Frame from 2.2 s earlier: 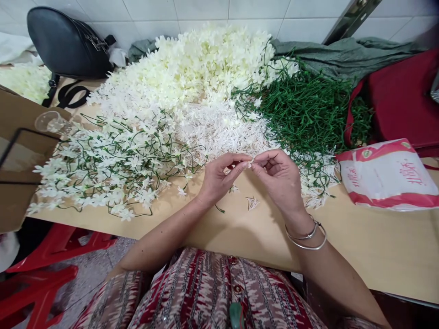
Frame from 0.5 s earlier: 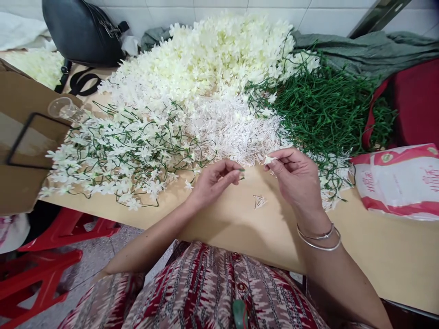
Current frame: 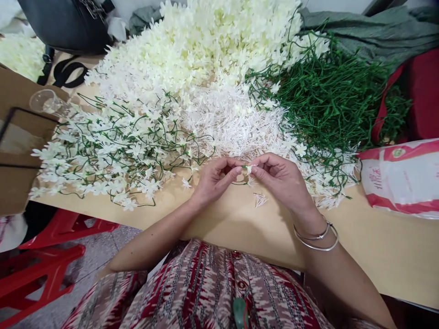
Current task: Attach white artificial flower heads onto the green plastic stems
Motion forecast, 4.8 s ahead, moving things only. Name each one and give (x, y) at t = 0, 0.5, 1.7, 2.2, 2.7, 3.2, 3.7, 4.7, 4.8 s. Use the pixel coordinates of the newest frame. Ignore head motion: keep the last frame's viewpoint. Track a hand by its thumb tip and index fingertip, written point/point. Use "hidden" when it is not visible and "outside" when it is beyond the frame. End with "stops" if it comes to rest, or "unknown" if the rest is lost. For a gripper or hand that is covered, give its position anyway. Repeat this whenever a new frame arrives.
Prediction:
green branched plastic stem: (241, 175) (240, 177) (236, 187) (237, 184) (238, 184) hidden hidden hidden hidden
left hand: (246, 169)/(244, 169) (244, 170)/(242, 172) (245, 170)/(243, 172) (245, 172)/(242, 176) (245, 171)/(241, 176) (131, 141)/(81, 110) (224, 173)/(232, 170) (213, 166)/(217, 165) (223, 170)/(226, 168)
right hand: (249, 168)/(250, 168) (245, 171)/(250, 172) (248, 167)/(248, 163) (244, 170)/(249, 171) (242, 170)/(246, 170) (273, 152)/(273, 152) (261, 160)/(261, 162) (234, 159)/(231, 156) (242, 160)/(239, 162)

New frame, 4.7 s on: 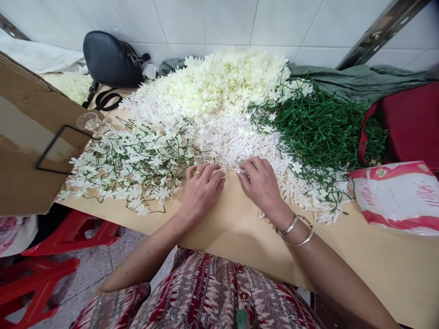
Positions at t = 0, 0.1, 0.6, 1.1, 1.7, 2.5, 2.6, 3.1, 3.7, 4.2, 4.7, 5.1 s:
white spiky plastic stamen: (261, 215) (261, 215) (261, 215) (262, 210) (258, 172) (252, 177) (253, 176) (257, 175) (254, 176) (254, 181) hidden hidden
white flower head: hidden hidden (254, 174) (244, 170) (243, 168) (249, 175) (250, 175) (243, 171) (249, 169) (253, 178) (255, 178) (264, 171)
left hand: (221, 178)/(224, 176) (229, 181)/(233, 180) (251, 174)/(253, 171) (244, 167)/(237, 172) (246, 173)/(242, 168) (248, 179)/(249, 165) (248, 178)/(246, 165) (241, 173)/(245, 166) (248, 174)/(248, 169) (252, 179)/(256, 176) (251, 181)/(257, 177) (250, 172)/(248, 163)
right hand: (240, 173)/(236, 170) (247, 173)/(244, 175) (259, 173)/(259, 174) (262, 215)/(261, 204) (265, 174)/(259, 170) (254, 178)/(250, 176) (256, 176)/(254, 177) (262, 174)/(260, 173) (255, 177)/(255, 175) (252, 180)/(264, 176) (254, 178)/(255, 171) (262, 172)/(263, 174)

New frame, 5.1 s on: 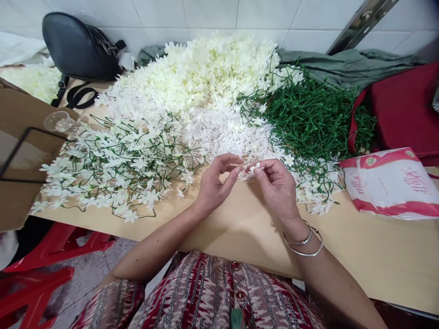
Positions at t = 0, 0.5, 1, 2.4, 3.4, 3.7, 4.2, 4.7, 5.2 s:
white flower head: (256, 167) (247, 171) (248, 170) (253, 178) (244, 181) (243, 181) (244, 178) (246, 182) (244, 182)
green branched plastic stem: hidden hidden (242, 102) (237, 187) (236, 187) (237, 188) (238, 189) stops
left hand: (241, 170)/(238, 160) (242, 108)/(251, 109) (238, 107)/(239, 103) (242, 182)/(242, 182) (243, 183)/(241, 187) (244, 184)/(242, 188) (244, 182)/(242, 184) (245, 185)/(244, 189) (246, 185)/(244, 191)
right hand: (254, 168)/(255, 170) (247, 172)/(249, 176) (249, 171)/(251, 173) (248, 179)/(251, 178) (240, 180)/(245, 182) (240, 180)/(246, 183) (248, 175)/(245, 173) (243, 183)/(248, 183) (242, 184)/(248, 185)

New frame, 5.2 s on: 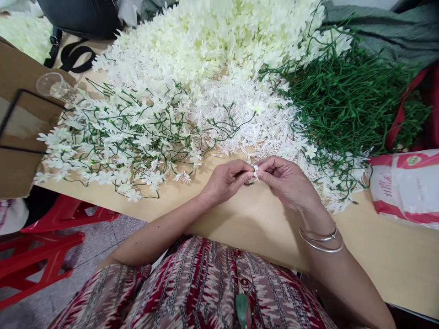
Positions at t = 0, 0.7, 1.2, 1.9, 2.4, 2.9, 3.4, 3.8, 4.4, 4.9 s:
white flower head: (256, 171) (265, 205) (252, 187) stops
green branched plastic stem: (249, 180) (251, 204) (240, 189) stops
white spiky plastic stamen: hidden (247, 158) (278, 150) (282, 143) (271, 153) (268, 155) hidden hidden hidden hidden
white flower head: hidden hidden hidden (258, 115) (270, 146) stops
left hand: (259, 174)/(253, 180) (262, 204)/(260, 205) (257, 180)/(252, 181) (263, 121)/(260, 124) (275, 146)/(265, 148) (274, 152)/(267, 150) (270, 150)/(261, 150) (272, 150)/(263, 155) (275, 153)/(260, 158) (268, 153)/(266, 151)
right hand: (254, 172)/(259, 174) (254, 156)/(244, 154) (278, 147)/(281, 148) (286, 144)/(284, 145) (270, 151)/(273, 159) (268, 151)/(271, 156) (269, 149)/(272, 152) (271, 150)/(273, 151) (267, 152)/(270, 155) (267, 150)/(274, 151)

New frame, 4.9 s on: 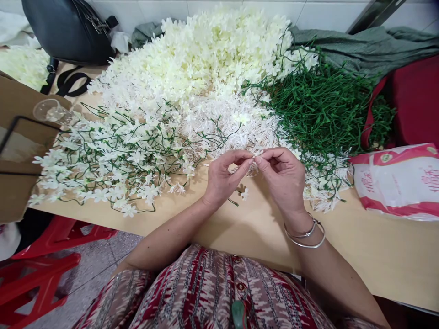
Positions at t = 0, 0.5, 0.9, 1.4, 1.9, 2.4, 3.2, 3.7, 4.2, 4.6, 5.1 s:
white flower head: (245, 194) (245, 194) (245, 194) (250, 197) (249, 189) (248, 190) (246, 185) (248, 184) (250, 186) (248, 187) (245, 185)
green branched plastic stem: (233, 196) (233, 196) (233, 196) (236, 198) (237, 182) (237, 184) (234, 182) (238, 181) (238, 182) (237, 182) (234, 183)
white flower head: (256, 156) (260, 159) (272, 152) (273, 153) (250, 172) (245, 175) (239, 173) (241, 171) (244, 172) (240, 175) (238, 169)
left hand: (256, 161)/(254, 159) (259, 166)/(259, 164) (243, 168)/(244, 166) (250, 204)/(248, 205) (244, 177)/(241, 178) (245, 179)/(240, 181) (241, 175)/(236, 180) (242, 174)/(238, 177) (243, 175)/(240, 179) (241, 176)/(239, 180) (229, 171)/(229, 171)
right hand: (255, 158)/(261, 159) (260, 159)/(263, 159) (270, 152)/(276, 154) (269, 153)/(274, 154) (245, 173)/(249, 173) (242, 177)/(248, 177) (237, 174)/(243, 175) (238, 172)/(244, 170) (239, 173)/(247, 173) (236, 176)/(244, 177) (240, 173)/(244, 169)

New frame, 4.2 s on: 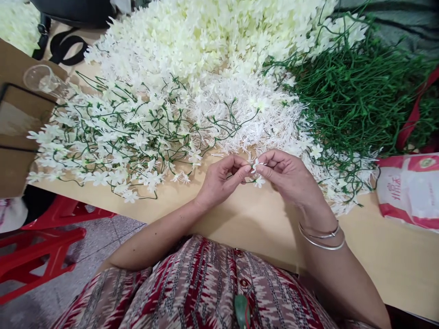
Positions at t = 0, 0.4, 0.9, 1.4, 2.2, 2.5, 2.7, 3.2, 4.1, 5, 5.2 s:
green branched plastic stem: hidden hidden hidden hidden (238, 67) (256, 197) (247, 199) (252, 193) stops
white spiky plastic stamen: hidden hidden hidden hidden hidden hidden (276, 146) (304, 136) (276, 150) (272, 155) hidden
left hand: (255, 168)/(249, 172) (253, 169)/(247, 173) (241, 163)/(239, 163) unknown
right hand: (250, 166)/(258, 167) (247, 169)/(254, 171) (252, 167)/(256, 162) (262, 158)/(260, 157) (282, 145)/(282, 140) (277, 144)/(275, 139) (279, 144)/(277, 143) (311, 138)/(307, 135) (279, 149)/(277, 149) (276, 151)/(282, 151) (275, 150)/(287, 143)

